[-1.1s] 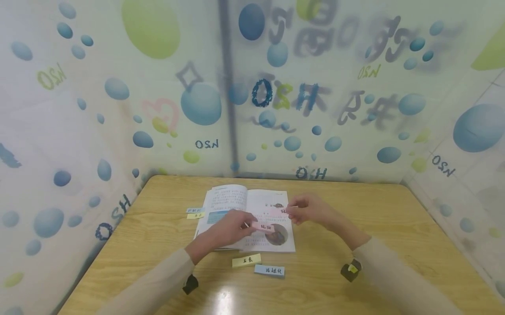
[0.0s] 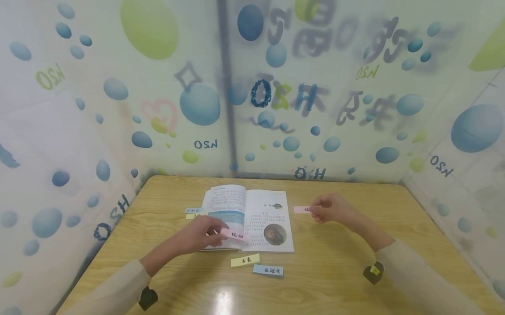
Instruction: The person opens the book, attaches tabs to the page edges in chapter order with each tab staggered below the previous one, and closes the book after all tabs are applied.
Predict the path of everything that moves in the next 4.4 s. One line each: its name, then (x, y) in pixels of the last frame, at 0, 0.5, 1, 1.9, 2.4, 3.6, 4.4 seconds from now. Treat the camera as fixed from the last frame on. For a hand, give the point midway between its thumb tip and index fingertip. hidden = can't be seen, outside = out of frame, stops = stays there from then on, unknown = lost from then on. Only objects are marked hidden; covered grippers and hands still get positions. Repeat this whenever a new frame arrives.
pink sticky tab pad: (234, 234) (223, 239) (217, 251) (215, 255) stops
single pink sticky tab: (304, 209) (306, 213) (307, 216) (306, 217) (305, 218) (294, 218) (290, 214)
left hand: (223, 235) (212, 242) (206, 251) (197, 239) (204, 227) (247, 234) (246, 234)
right hand: (306, 211) (308, 214) (309, 218) (308, 218) (307, 219) (295, 219) (292, 216)

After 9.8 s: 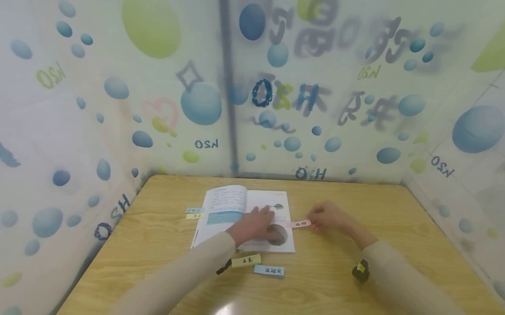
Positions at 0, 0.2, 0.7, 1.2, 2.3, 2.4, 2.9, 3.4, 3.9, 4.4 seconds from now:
green-covered paperback book: (245, 220) (245, 220) (245, 220) (245, 220) (246, 216) (247, 214) (248, 212) stops
left hand: (271, 226) (258, 232) (240, 234) (233, 235) (228, 233) (229, 231) (230, 229) (229, 228) (220, 227) (217, 214)
right hand: (303, 218) (305, 214) (290, 223) (277, 244) (278, 242) (278, 240) (280, 238) stops

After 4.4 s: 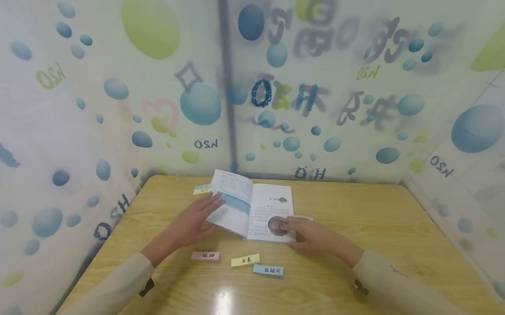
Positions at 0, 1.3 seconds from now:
green-covered paperback book: (250, 211) (266, 213)
left hand: (216, 214) (266, 224)
right hand: (281, 237) (313, 228)

